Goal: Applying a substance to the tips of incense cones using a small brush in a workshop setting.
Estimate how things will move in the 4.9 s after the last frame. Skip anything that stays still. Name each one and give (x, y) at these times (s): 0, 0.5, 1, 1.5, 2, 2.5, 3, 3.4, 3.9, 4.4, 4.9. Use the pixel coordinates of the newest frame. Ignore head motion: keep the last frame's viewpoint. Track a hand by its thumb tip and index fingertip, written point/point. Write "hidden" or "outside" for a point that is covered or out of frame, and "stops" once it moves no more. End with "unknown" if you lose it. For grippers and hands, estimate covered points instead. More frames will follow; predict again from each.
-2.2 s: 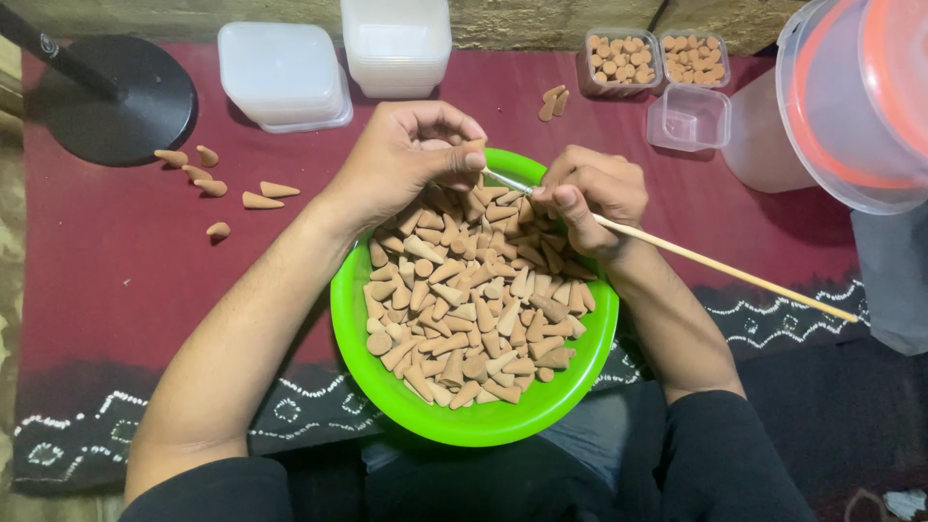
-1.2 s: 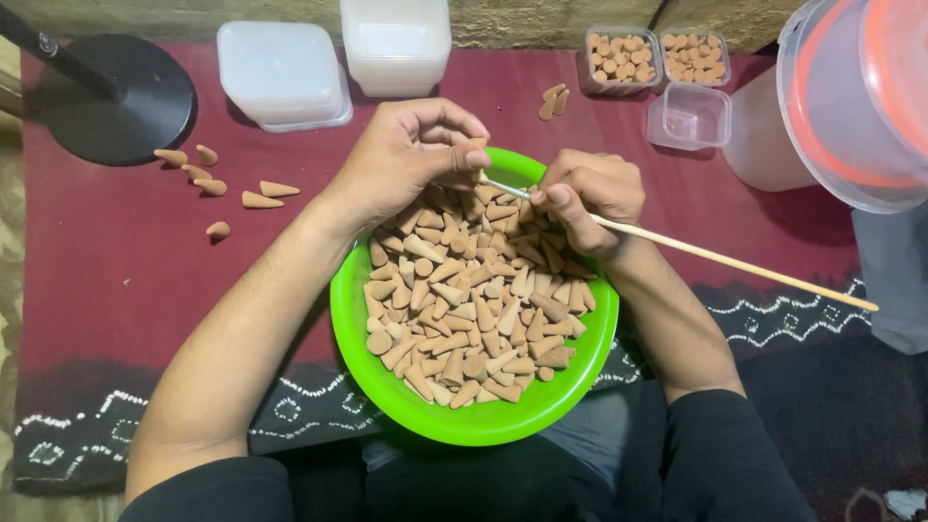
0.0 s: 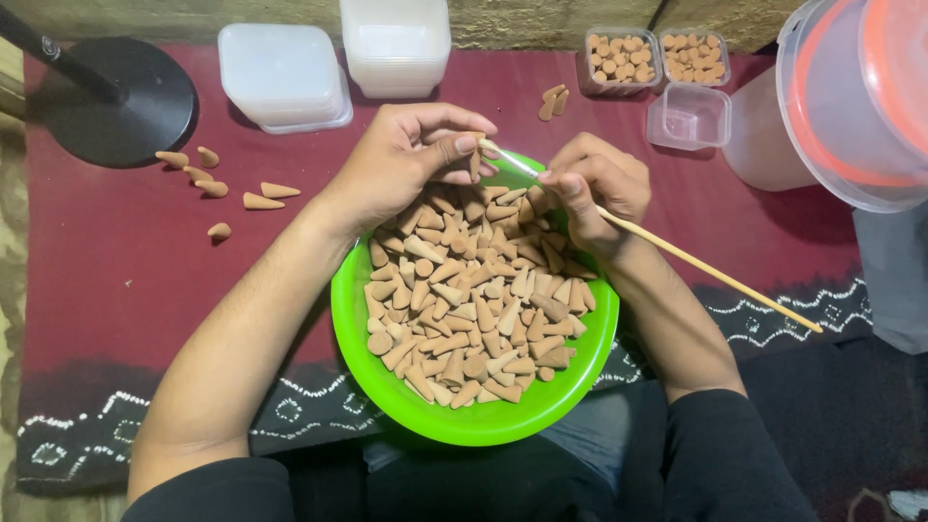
long wooden-handled paintbrush: (641, 232) (652, 235) (683, 238) (658, 242) (652, 238) (662, 235) (664, 235) (672, 237) (680, 244) (676, 237) (696, 220)
left hand: (477, 138)/(493, 120) (480, 140)/(491, 122) (489, 154)/(485, 131) (490, 161)/(481, 129) (485, 164)/(494, 131) (483, 158)/(491, 133) (484, 162)/(491, 132) (481, 160)/(495, 131) (485, 159)/(493, 125) (481, 155)/(503, 130) (492, 174)/(500, 147)
right hand: (564, 173)/(544, 188) (585, 179)/(558, 196) (550, 178)/(542, 214) (550, 178)/(541, 204) (561, 181)/(542, 188) (558, 171)/(540, 186) (566, 173)/(547, 184) (589, 174)/(558, 183) (571, 174)/(555, 207) (591, 168)/(561, 194) (595, 154)/(554, 188)

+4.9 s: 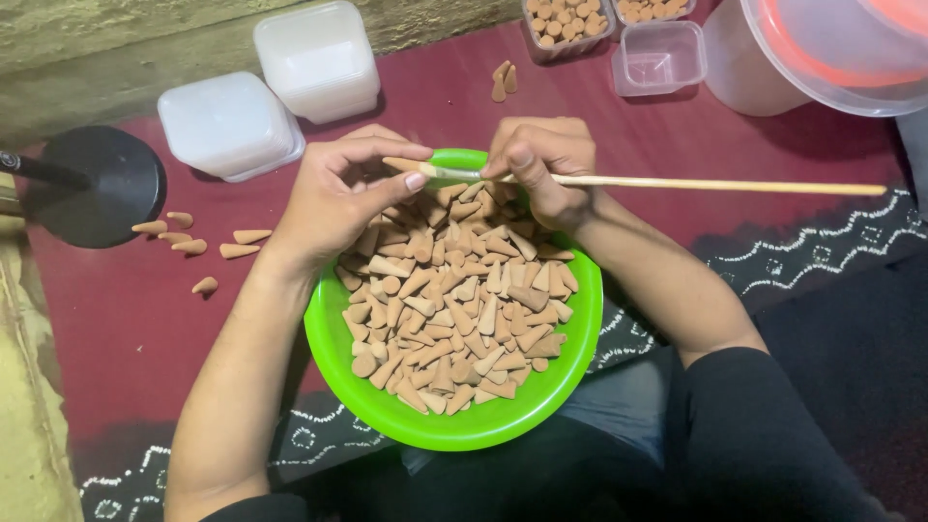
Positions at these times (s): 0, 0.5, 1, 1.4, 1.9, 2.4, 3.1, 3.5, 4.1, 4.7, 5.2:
long wooden-handled paintbrush: (641, 183) (658, 179) (615, 191) (650, 182) (614, 193) (626, 193) (618, 185) (642, 170) stops
tan incense cone: (403, 164) (415, 167) (416, 173) (412, 171) (415, 174) (412, 171) (421, 178) stops
left hand: (425, 179)/(429, 149) (426, 178)/(425, 155) (415, 163)/(431, 151) (406, 152)/(428, 151) (408, 155)/(432, 148) (406, 153)/(428, 144) (424, 180)/(423, 165) (427, 182)/(426, 160) (431, 181)/(422, 160) (427, 174)/(426, 150) (424, 174)/(432, 152)
right hand: (514, 138)/(491, 179) (540, 148)/(503, 186) (499, 158)/(484, 181) (504, 168)/(499, 201) (485, 163)/(482, 177) (502, 172)/(482, 190) (507, 168)/(484, 171) (522, 172)/(498, 198) (530, 169)/(495, 195) (534, 173)/(496, 188) (520, 173)/(497, 197)

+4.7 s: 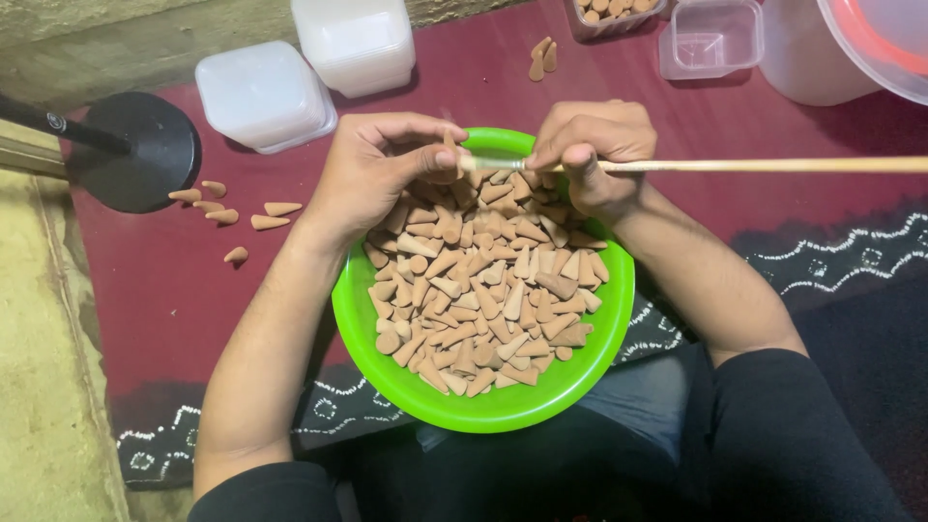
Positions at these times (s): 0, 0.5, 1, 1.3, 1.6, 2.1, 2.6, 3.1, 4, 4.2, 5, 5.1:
long wooden-handled paintbrush: (690, 165) (694, 161) (684, 174) (687, 174) (691, 162) (679, 173) (687, 172) (695, 147) (704, 163) (704, 176) (682, 222) (646, 224)
tan incense cone: (452, 155) (454, 156) (450, 154) (447, 153) (449, 151) (453, 160) (458, 168) (460, 171) (454, 162) (444, 167) (370, 240) (361, 249)
left hand: (462, 152)/(462, 128) (459, 152)/(468, 130) (451, 143)/(466, 127) (448, 141)/(465, 127) (447, 135)/(465, 124) (455, 151)/(463, 133) (461, 162)/(457, 149) (463, 163)/(457, 160) (455, 142)/(461, 131) (457, 136)/(470, 143) (425, 138)/(436, 170) (407, 145)/(425, 170)
right hand: (577, 155)/(533, 170) (562, 155)/(532, 180) (543, 150)/(517, 161) (532, 148)/(517, 166) (548, 144)/(534, 185) (551, 148)/(519, 153) (575, 156)/(534, 156) (585, 156)/(534, 178) (583, 144)/(539, 183) (583, 148)/(533, 176) (538, 158)/(538, 178) (522, 166)/(530, 155)

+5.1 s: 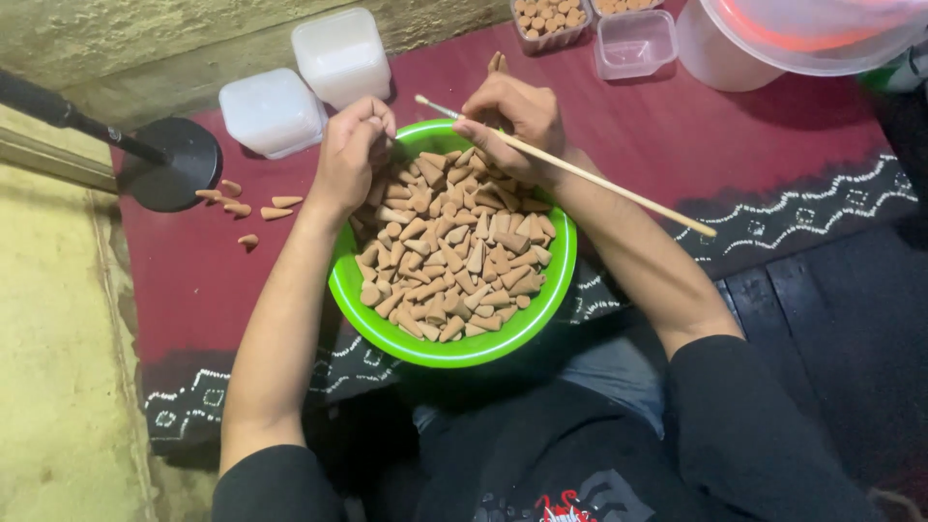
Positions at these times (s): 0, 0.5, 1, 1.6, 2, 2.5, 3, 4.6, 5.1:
long wooden-handled paintbrush: (560, 164) (623, 245) (607, 260) (604, 256) (603, 255) (608, 250) (611, 255) hidden (563, 145)
tan incense cone: (345, 205) (309, 241) (302, 270) (294, 302) (295, 296) (296, 291) (254, 257) (289, 210) (289, 210)
left hand: (375, 121)/(390, 140) (301, 231)/(303, 226) (275, 290)/(275, 285) (281, 297)/(282, 292) (283, 293)/(288, 292) (288, 289)/(288, 288) (246, 264)/(253, 258) (483, 192)/(485, 185) (474, 173)/(472, 170)
right hand: (456, 122)/(465, 117) (570, 192)/(566, 183) (575, 209)/(568, 196) (569, 204)/(562, 193) (566, 203)/(560, 193) (571, 199)/(564, 189) (575, 204)/(565, 193) unknown

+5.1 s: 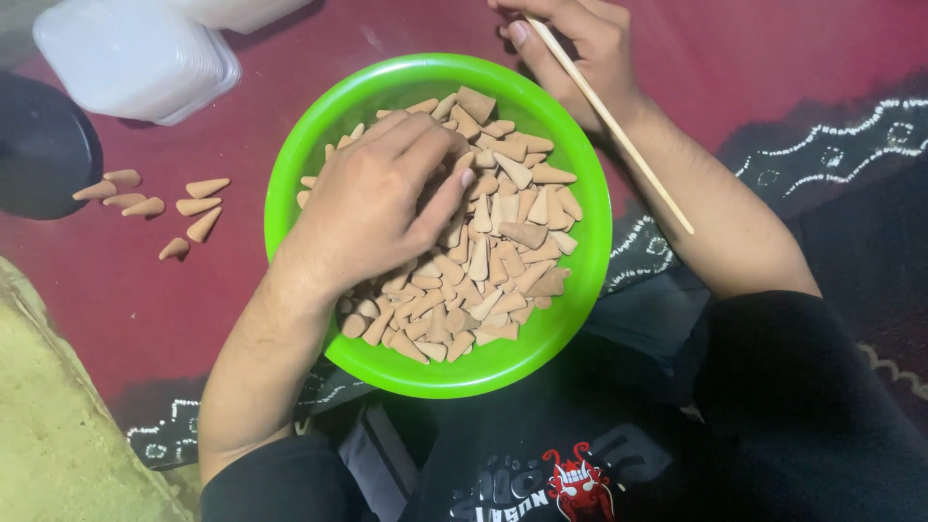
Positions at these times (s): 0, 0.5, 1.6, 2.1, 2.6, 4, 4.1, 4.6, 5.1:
long wooden-handled paintbrush: (590, 96) (611, 98) (596, 91) (587, 94) hidden (592, 95) (593, 96) (587, 102) (585, 110)
left hand: (463, 173)/(458, 160) (457, 155)/(454, 151) (495, 199)/(479, 168) (523, 328)/(567, 264) (527, 276)/(528, 256) (514, 222)/(513, 194) (529, 250)/(542, 201) (515, 238)/(493, 228) (488, 241)/(511, 210)
right hand: (518, 20)/(499, 5) (541, 10)/(525, 27) (528, 4)/(511, 1) (525, 13)/(511, 5) unknown

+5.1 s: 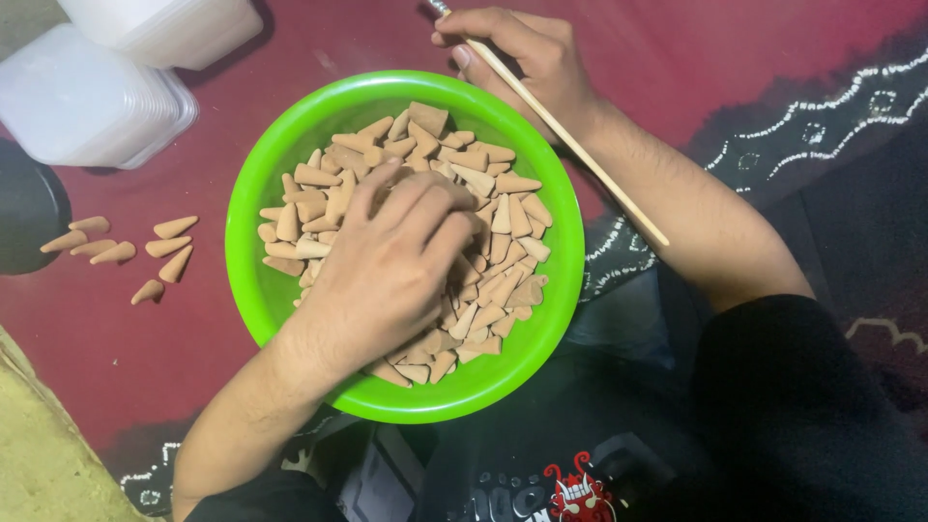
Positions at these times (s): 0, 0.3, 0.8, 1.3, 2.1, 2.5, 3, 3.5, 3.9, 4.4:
left hand: (454, 256)/(471, 222) (508, 316)/(536, 254) (513, 322)/(509, 261) (495, 312)/(481, 279) (481, 313)/(499, 262) (503, 310)/(509, 254) (506, 299)/(507, 250) (501, 273)/(513, 232) (498, 245)/(496, 226) (462, 219)/(468, 214)
right hand: (456, 48)/(442, 30) (455, 49)/(441, 33) (451, 57)/(439, 37) (456, 51)/(442, 36) (457, 49)/(442, 40) (451, 57)/(439, 42) (445, 68)/(437, 44) (447, 71)/(441, 40) (458, 60)/(447, 38) (461, 53)/(448, 35)

